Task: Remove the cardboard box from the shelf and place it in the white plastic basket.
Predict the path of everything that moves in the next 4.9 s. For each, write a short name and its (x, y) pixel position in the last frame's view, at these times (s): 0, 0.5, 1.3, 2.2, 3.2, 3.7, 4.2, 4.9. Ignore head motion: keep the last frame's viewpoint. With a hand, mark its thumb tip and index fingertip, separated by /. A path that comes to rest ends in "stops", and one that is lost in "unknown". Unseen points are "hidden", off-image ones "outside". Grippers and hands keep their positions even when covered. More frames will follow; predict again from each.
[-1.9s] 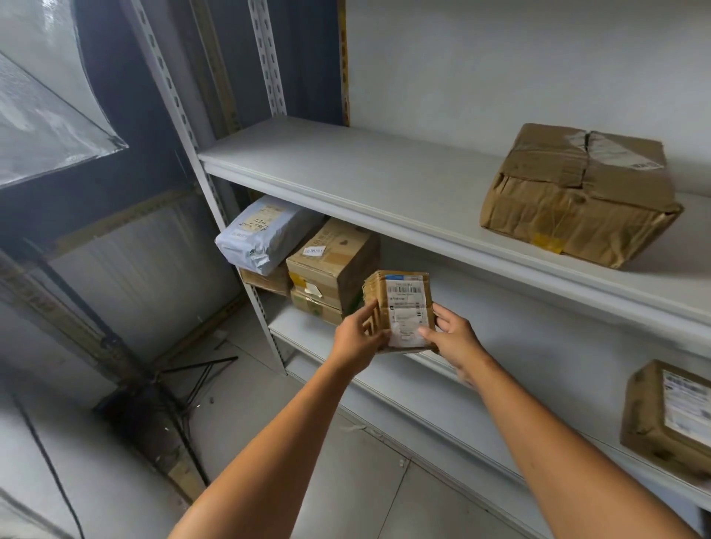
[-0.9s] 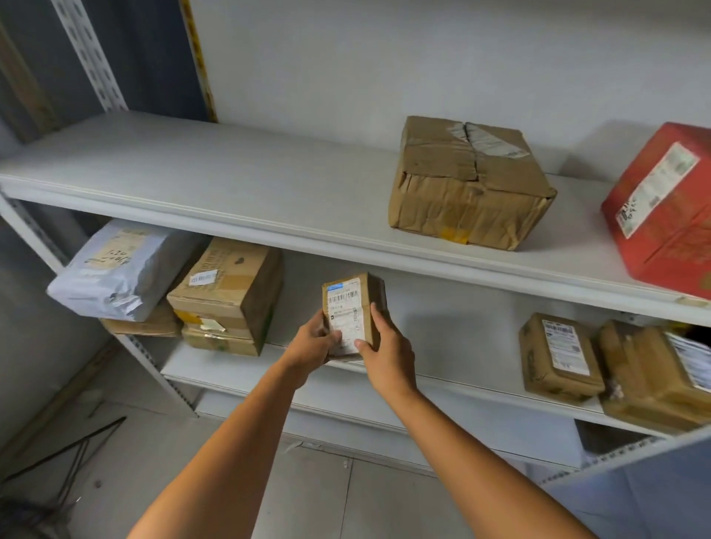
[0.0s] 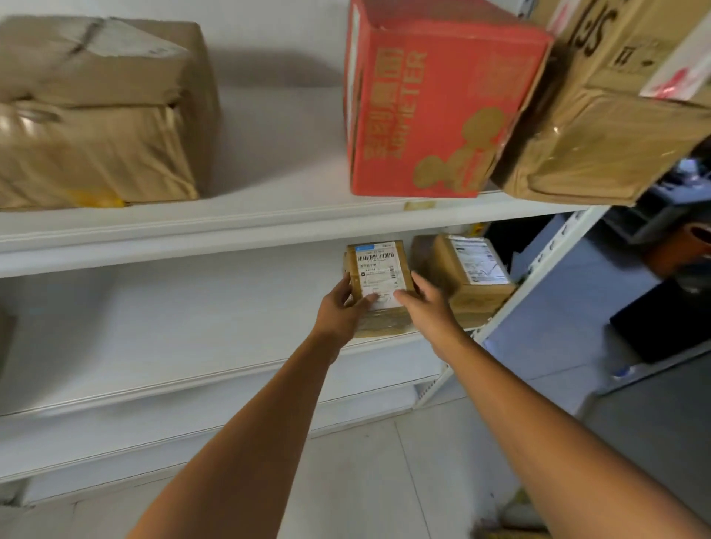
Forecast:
small cardboard box with blue-marked label: (379, 278) (396, 277) (358, 303) hidden hidden hidden hidden hidden
left hand: (377, 296)/(371, 272) (375, 288)/(362, 274) outside outside outside unknown
right hand: (395, 293)/(397, 272) (406, 289)/(407, 275) (61, 374)/(82, 342) outside outside outside unknown

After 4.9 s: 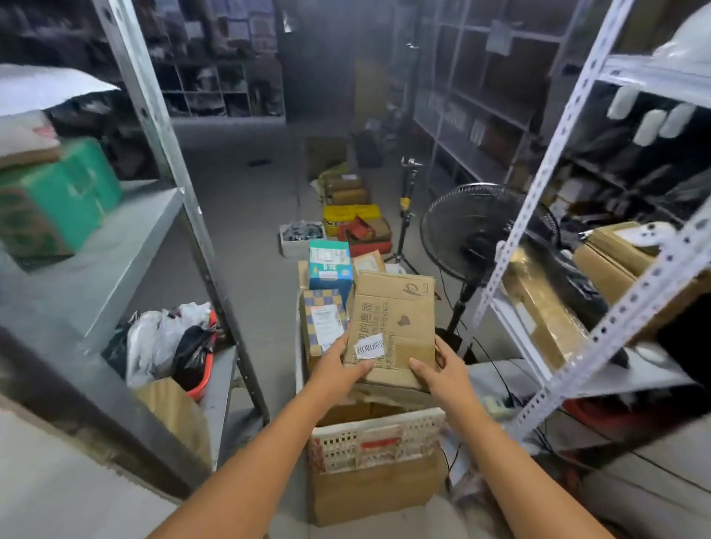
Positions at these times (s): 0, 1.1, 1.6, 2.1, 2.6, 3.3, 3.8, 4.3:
cardboard box with printed heart and small sticker: (391, 330) (401, 284) (400, 292) stops
left hand: (375, 362)/(358, 328) (403, 302)/(391, 293) (455, 323)/(450, 308) outside outside unknown
right hand: (408, 360)/(419, 333) (431, 294)/(433, 290) (538, 354)/(546, 347) outside unknown

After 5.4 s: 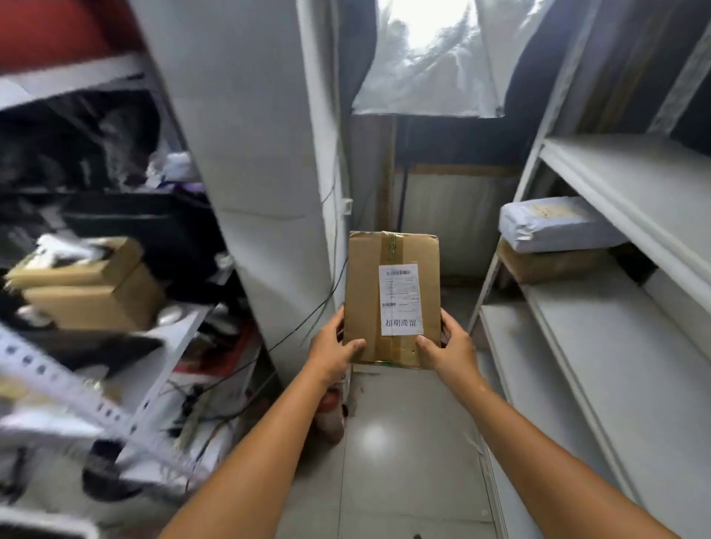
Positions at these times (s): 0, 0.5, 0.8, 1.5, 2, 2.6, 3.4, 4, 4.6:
flat cardboard box with green tape: (393, 298) (218, 466) outside outside outside outside stops
pale blue plastic mailer parcel: (557, 223) (557, 223) (557, 223) (557, 223) (557, 223) (557, 223) (557, 223) (557, 223) (539, 217)
left hand: (365, 345)/(348, 304) outside/(153, 508) outside outside outside outside (304, 291)/(298, 283) (464, 229)/(462, 226) (517, 203)/(509, 198)
right hand: (415, 339)/(426, 304) (266, 497)/(264, 442) outside outside outside outside (390, 289)/(395, 283) (521, 248)/(530, 247) (546, 221)/(567, 231)

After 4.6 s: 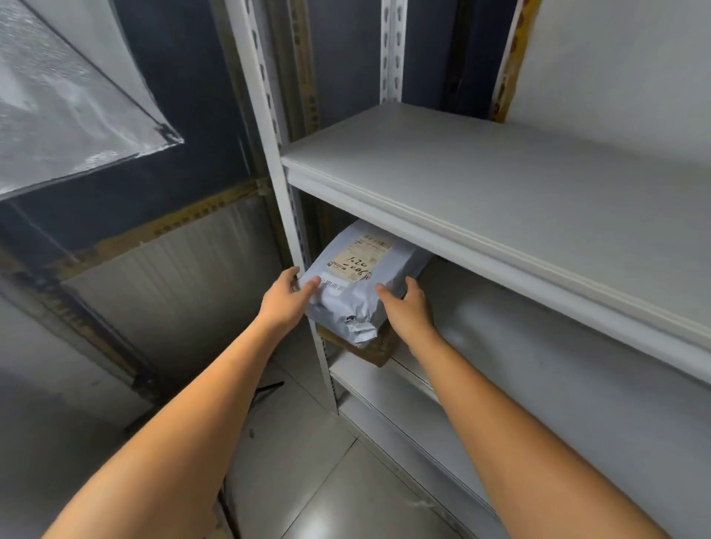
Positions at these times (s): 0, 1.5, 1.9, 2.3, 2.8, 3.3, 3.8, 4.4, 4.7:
pale blue plastic mailer parcel: (361, 278) outside outside hidden hidden hidden hidden hidden hidden
left hand: (319, 277)/(297, 266) outside unknown
right hand: (378, 285)/(404, 276) outside/(328, 506) outside unknown

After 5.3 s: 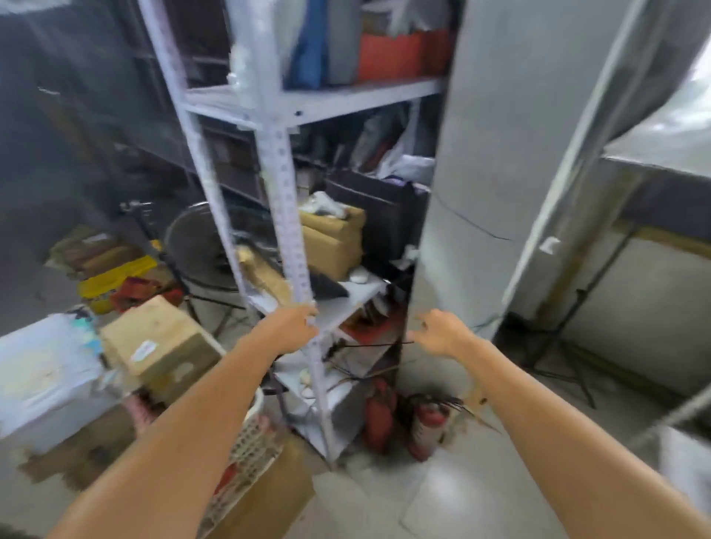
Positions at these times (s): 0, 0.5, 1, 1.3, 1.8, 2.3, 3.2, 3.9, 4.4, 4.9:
taped cardboard box with handwritten label: outside outside outside outside outside outside (640, 345) (417, 376) (222, 372) (131, 308)
left hand: (319, 326)/(316, 311) (535, 311)/(531, 302) (704, 331)/(701, 325) outside outside outside (611, 358)/(605, 330) (396, 403)/(385, 379) (194, 406)/(173, 381) (110, 332)/(98, 322)
right hand: (408, 331)/(414, 317) (630, 349)/(636, 344) outside outside outside outside (655, 374)/(692, 355) (442, 396)/(450, 354) (248, 384)/(253, 342) (156, 309)/(157, 279)

